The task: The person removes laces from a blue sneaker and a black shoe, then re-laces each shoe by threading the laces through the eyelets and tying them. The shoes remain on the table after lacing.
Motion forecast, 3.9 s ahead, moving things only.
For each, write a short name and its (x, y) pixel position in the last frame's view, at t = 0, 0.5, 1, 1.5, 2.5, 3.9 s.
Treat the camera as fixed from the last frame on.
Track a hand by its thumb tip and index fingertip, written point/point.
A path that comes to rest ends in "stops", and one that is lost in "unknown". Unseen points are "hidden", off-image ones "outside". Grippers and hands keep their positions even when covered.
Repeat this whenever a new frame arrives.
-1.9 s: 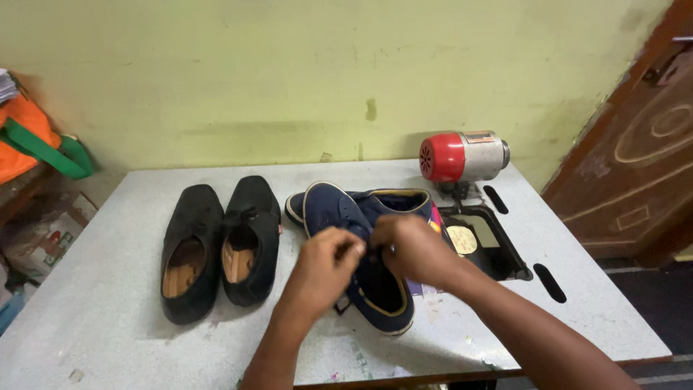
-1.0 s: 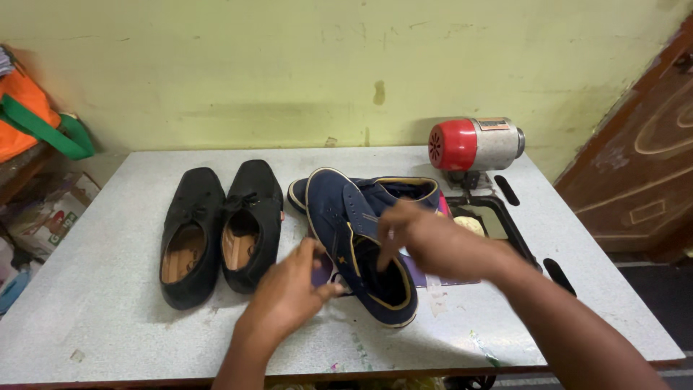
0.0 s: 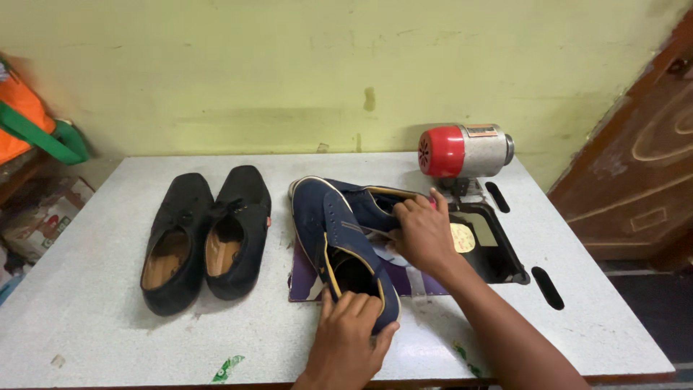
navy blue sneaker: (341, 247) (345, 196) (326, 216) stops
navy blue sneaker: (374, 208) (412, 192) (403, 194) (405, 212) stops
black leather dress shoe: (238, 231) (238, 231) (238, 231) (217, 226) (262, 214) (277, 213)
black leather dress shoe: (177, 243) (177, 243) (177, 243) (177, 243) (312, 180) (309, 180)
black shoelace: (232, 207) (232, 207) (232, 207) (232, 207) (232, 207) (281, 202)
left hand: (397, 327)/(381, 310) (377, 263)/(375, 240) (395, 315)/(402, 278) (195, 237)/(167, 220) (252, 207)/(256, 197) (283, 217)/(278, 195)
right hand: (393, 240)/(398, 217) (402, 233)/(408, 222) (377, 221)/(383, 212) (234, 296)/(226, 255) (278, 309)/(284, 300) (328, 216)/(325, 208)

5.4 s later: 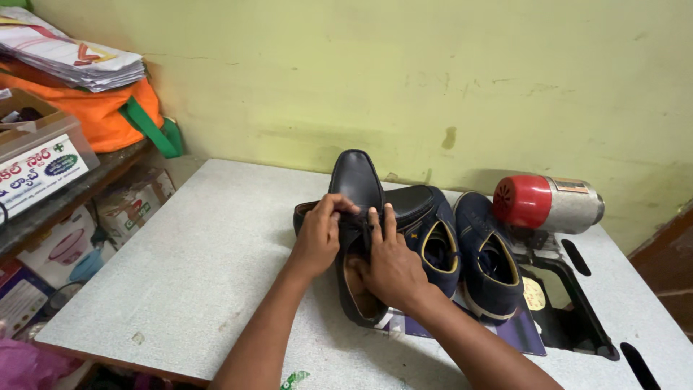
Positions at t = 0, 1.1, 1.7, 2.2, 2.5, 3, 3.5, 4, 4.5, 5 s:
black shoelace: (361, 219) (351, 219) (358, 215) (356, 216) (352, 212) (346, 218) (358, 223) (362, 218) (363, 226) (373, 225)
left hand: (340, 213)/(350, 202) (318, 192)/(320, 195) (360, 236)/(348, 223) (364, 228)/(359, 209) (343, 203)/(333, 187) (309, 197)/(305, 188) (351, 229)/(348, 223) (352, 216)/(349, 211) (364, 236)/(360, 226) (370, 234)/(365, 227)
right hand: (353, 262)/(377, 208) (352, 262)/(377, 210) (351, 262)/(377, 211) (353, 262)/(378, 212) (371, 260)/(379, 213) (360, 254)/(374, 206) (368, 220)/(367, 221) (372, 224)/(376, 219) (373, 226)/(369, 220) (378, 215)/(376, 219)

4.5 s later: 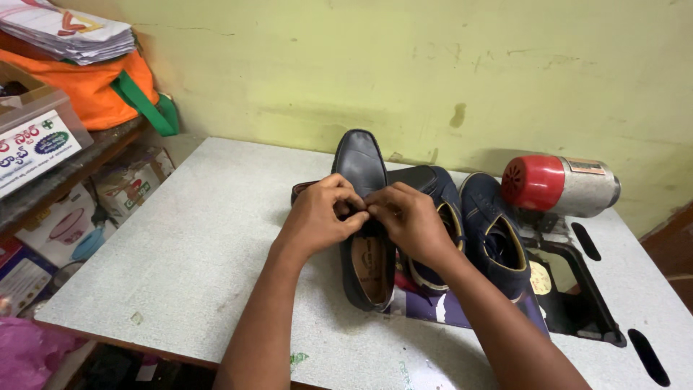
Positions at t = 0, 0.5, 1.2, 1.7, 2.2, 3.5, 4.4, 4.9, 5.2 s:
black shoelace: (364, 208) (375, 207) (373, 208) (373, 202) (372, 202) (349, 193) (358, 202) (359, 203) (367, 202)
left hand: (365, 218)/(361, 208) (371, 216)/(366, 209) (370, 217)/(369, 207) (366, 213)/(362, 205) (364, 212)/(362, 204) (334, 189)/(337, 154) (357, 219)/(348, 192) (357, 221)/(349, 197) (360, 226)/(351, 203)
right hand: (375, 208)/(371, 201) (380, 197)/(377, 201) (382, 216)/(382, 210) (381, 211)/(384, 198) (378, 206)/(379, 208) (354, 231)/(362, 214) (368, 210)/(374, 196) (365, 216)/(362, 215) (390, 193)/(395, 189)

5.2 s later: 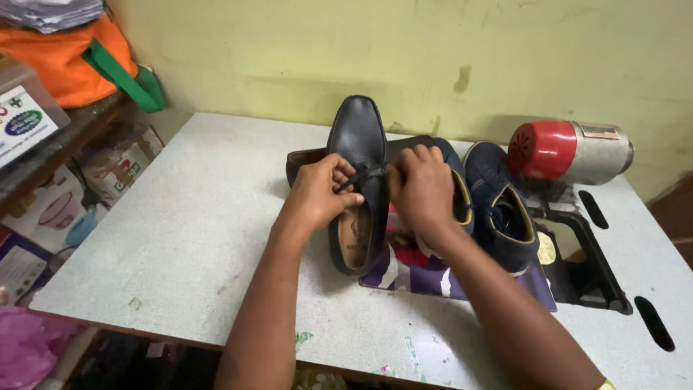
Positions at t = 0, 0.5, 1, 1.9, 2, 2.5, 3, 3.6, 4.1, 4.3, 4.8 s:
black shoelace: (365, 174) (357, 179) (355, 176) (368, 172) (367, 172) (415, 131) (340, 160) (359, 171) (355, 166) (354, 167) (350, 167)
left hand: (359, 200)/(348, 176) (360, 202)/(349, 176) (353, 175)/(356, 172) (359, 177)/(351, 174) (352, 174)/(345, 172) (359, 161)/(350, 146) (296, 143)/(298, 116) (354, 196)/(348, 167) (328, 185)/(319, 158) (341, 188)/(336, 160) (337, 187)/(338, 164)
right hand: (389, 164)/(395, 159) (368, 180)/(367, 170) (365, 182)/(364, 169) (386, 158)/(372, 176) (399, 150)/(380, 166) (393, 162)/(417, 138) (365, 204)/(375, 152) (363, 193)/(375, 177) (380, 187)/(390, 165) (374, 191)/(373, 170) (353, 186)/(361, 180)

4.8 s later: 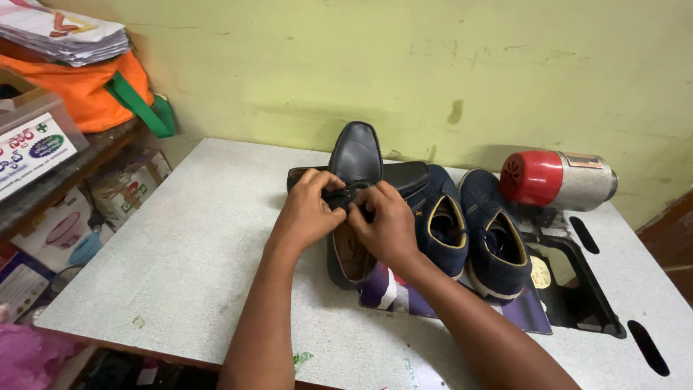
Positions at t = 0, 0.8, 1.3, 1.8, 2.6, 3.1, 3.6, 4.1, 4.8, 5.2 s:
black shoelace: (351, 192) (375, 191) (354, 195) (353, 194) (387, 202) (358, 199) (366, 197) (369, 203) (364, 191) (364, 196)
left hand: (339, 211)/(339, 188) (339, 214)/(337, 192) (342, 213)/(342, 194) (343, 213)/(341, 192) (330, 214)/(328, 192) (343, 207)/(349, 197) (336, 211)/(354, 195) (336, 214)/(361, 200) (377, 209)/(366, 192) (370, 192)/(365, 188)
right hand: (354, 210)/(361, 204) (399, 170)/(398, 174) (357, 210)/(362, 188) (358, 210)/(367, 196) (442, 160)/(449, 161) (359, 230)/(367, 192) (371, 227)/(380, 188) (373, 230)/(381, 193) (373, 194)/(372, 185) (366, 214)/(369, 190)

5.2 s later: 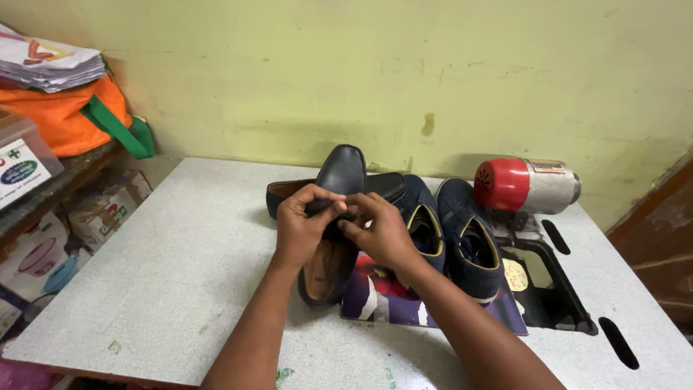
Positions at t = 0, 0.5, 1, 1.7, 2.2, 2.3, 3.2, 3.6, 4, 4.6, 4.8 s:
black shoelace: (339, 209) (325, 213) (331, 204) (323, 206) (351, 199) (363, 204) (369, 222) (329, 205) (365, 193) (334, 201) (341, 196)
left hand: (344, 205)/(340, 201) (299, 187)/(312, 199) (334, 224)/(324, 193) (323, 221)/(317, 199) (321, 223)/(325, 200) (320, 223)/(326, 201) (324, 217)/(326, 196) (325, 211)/(323, 185) (312, 206)/(323, 193) (325, 206)/(319, 182) (330, 207)/(326, 186)
right hand: (343, 227)/(345, 203) (351, 226)/(349, 199) (349, 213)/(339, 202) (332, 209)/(334, 196) (374, 184)/(366, 176) (390, 185)/(385, 175) (433, 179)/(438, 170) (334, 216)/(342, 205) (414, 162)/(415, 170) (350, 197)/(349, 194) (356, 188)/(350, 181)

